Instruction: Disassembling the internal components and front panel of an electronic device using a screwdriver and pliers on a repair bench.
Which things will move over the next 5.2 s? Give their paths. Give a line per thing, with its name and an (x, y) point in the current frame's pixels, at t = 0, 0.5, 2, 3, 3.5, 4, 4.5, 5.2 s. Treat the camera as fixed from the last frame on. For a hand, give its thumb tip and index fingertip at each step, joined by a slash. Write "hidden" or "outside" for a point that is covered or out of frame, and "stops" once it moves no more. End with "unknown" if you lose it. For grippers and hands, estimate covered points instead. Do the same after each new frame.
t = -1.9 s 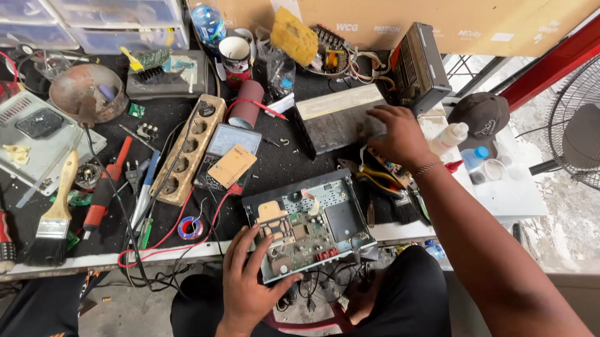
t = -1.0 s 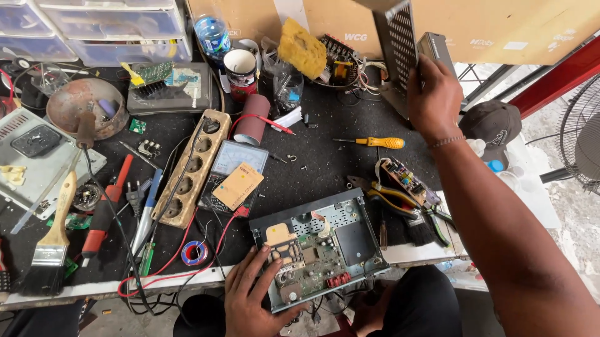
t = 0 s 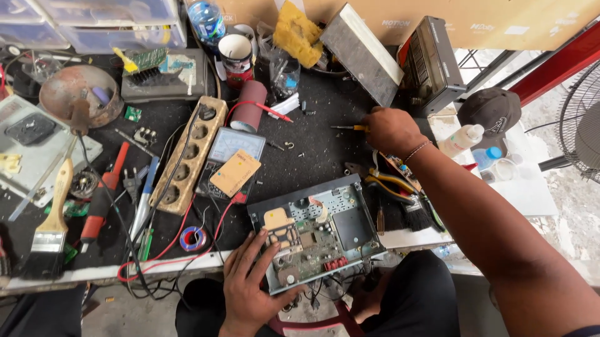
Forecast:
open electronic device chassis with circuit board: (315, 234) (316, 234) (328, 226) (332, 224) (329, 221) stops
yellow-handled screwdriver: (361, 128) (419, 186) (399, 311) (385, 300) (386, 299) (385, 296) (389, 294) (390, 307)
left hand: (306, 285)/(278, 245) (320, 290)/(315, 270) (345, 273)/(355, 247) (356, 266)/(358, 251) (350, 265)/(356, 256) (350, 264)/(356, 254) (349, 260)/(353, 250) (348, 261)/(352, 251)
right hand: (372, 134)/(362, 127) (435, 177)/(426, 166) (397, 322)/(385, 301) (385, 316)/(380, 289) (395, 302)/(376, 289) (385, 310)/(388, 287) (378, 303)/(377, 281) (395, 292)/(379, 319)

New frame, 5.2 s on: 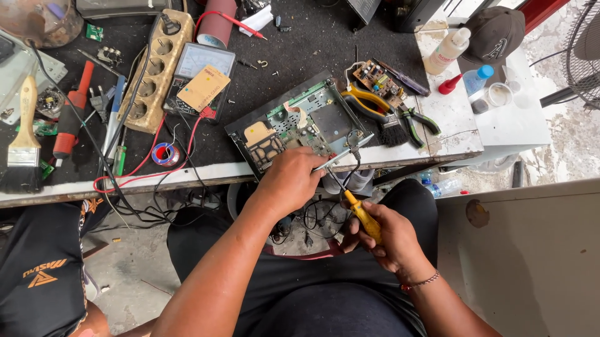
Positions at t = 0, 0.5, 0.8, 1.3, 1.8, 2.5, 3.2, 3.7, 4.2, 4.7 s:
left hand: (319, 167)/(324, 160) (321, 168)/(323, 160) (320, 166)/(321, 157) (320, 167)/(322, 158) (322, 167)/(324, 161) (318, 157)/(324, 158) (319, 159)/(324, 159) (317, 158)/(323, 158) (322, 161)/(323, 158) (327, 158)/(331, 163)
right hand: (363, 194)/(348, 220) (362, 194)/(344, 218) (352, 209)/(359, 188) (354, 214)/(362, 187) (367, 200)/(354, 198) (350, 212)/(355, 192) (358, 206)/(360, 184) (356, 209)/(361, 191) (347, 212)/(352, 193) (349, 209)/(353, 189)

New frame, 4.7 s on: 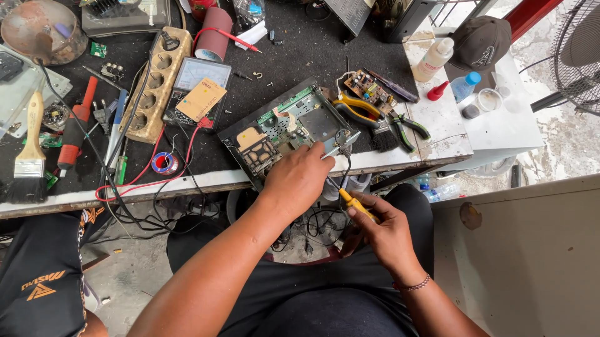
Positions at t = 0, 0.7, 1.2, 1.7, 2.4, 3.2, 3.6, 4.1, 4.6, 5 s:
open electronic device chassis with circuit board: (288, 135) (285, 134) (285, 134) (286, 133) (290, 141) (287, 140) (288, 142) stops
yellow-handled screwdriver: (352, 201) (354, 204) (353, 200) (375, 205) (391, 179) (386, 69) (369, 70) (364, 76) stops
yellow and black pliers: (353, 107) (353, 107) (353, 107) (353, 107) (353, 107) (353, 107) (353, 107) (350, 103) (363, 101) (419, 133)
left hand: (319, 164)/(323, 168) (314, 162)/(309, 175) (318, 162)/(312, 173) (322, 160)/(324, 163) (257, 61)/(260, 65) (291, 199)/(286, 178) (275, 193)/(287, 173) (267, 194)/(274, 177) (266, 199)/(275, 180) (278, 193)/(276, 170)
right hand: (340, 212)/(345, 193) (357, 200)/(351, 197) (350, 210)/(354, 198) (374, 217)/(372, 200) (393, 197)/(393, 181) (393, 84)/(395, 68) (384, 77)/(387, 65) (346, 121)/(356, 96) (365, 112)/(379, 101) (409, 147)/(406, 157)

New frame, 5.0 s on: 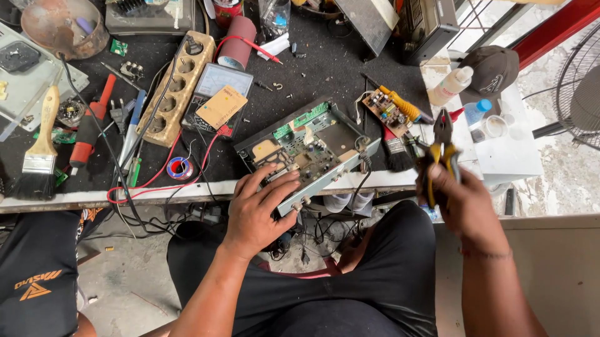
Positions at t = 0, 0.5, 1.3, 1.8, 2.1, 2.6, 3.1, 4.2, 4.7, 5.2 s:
yellow and black pliers: (441, 157) (336, 247) (332, 237) (330, 237) (328, 239) (327, 239) (326, 239) (328, 235) (330, 234) (317, 246)
left hand: (296, 204)/(298, 183) (294, 208)/(303, 189) (291, 210)/(303, 188) (293, 212)/(305, 188) (289, 215)/(305, 189) (291, 211)/(305, 190) (291, 208)/(304, 191) (289, 208)/(306, 190) (292, 209)/(306, 191) (283, 210)/(306, 189)
right hand: (431, 170)/(425, 179) (333, 261)/(334, 266) (342, 243)/(325, 247) (338, 241)/(323, 243) (336, 249)/(319, 245) (335, 241)/(306, 236) (330, 249)/(311, 243) (332, 251)/(319, 243) (332, 253)/(325, 225) (324, 255)/(302, 260)

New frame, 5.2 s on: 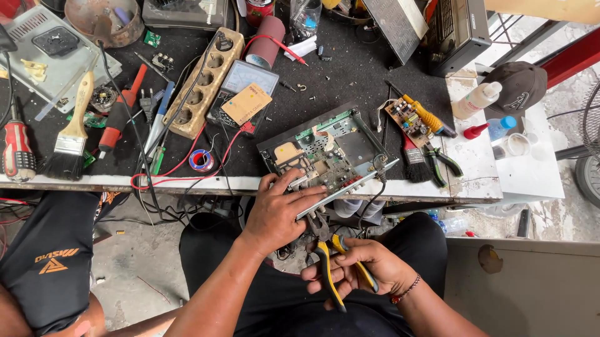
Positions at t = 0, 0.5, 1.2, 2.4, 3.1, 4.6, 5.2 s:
yellow and black pliers: (331, 251) (330, 250) (333, 238) (379, 181) (379, 177) stops
left hand: (299, 212)/(324, 193) (298, 210)/(324, 194) (305, 216)/(324, 194) (298, 203)/(296, 170) (305, 205)/(307, 205) (304, 205)/(312, 205) (303, 206)/(307, 205)
right hand: (338, 260)/(314, 263) (336, 256)/(309, 251) (335, 255)/(336, 228) (372, 193)/(383, 171) (371, 191)/(381, 171) (371, 188)/(383, 167) (372, 188)/(384, 166)

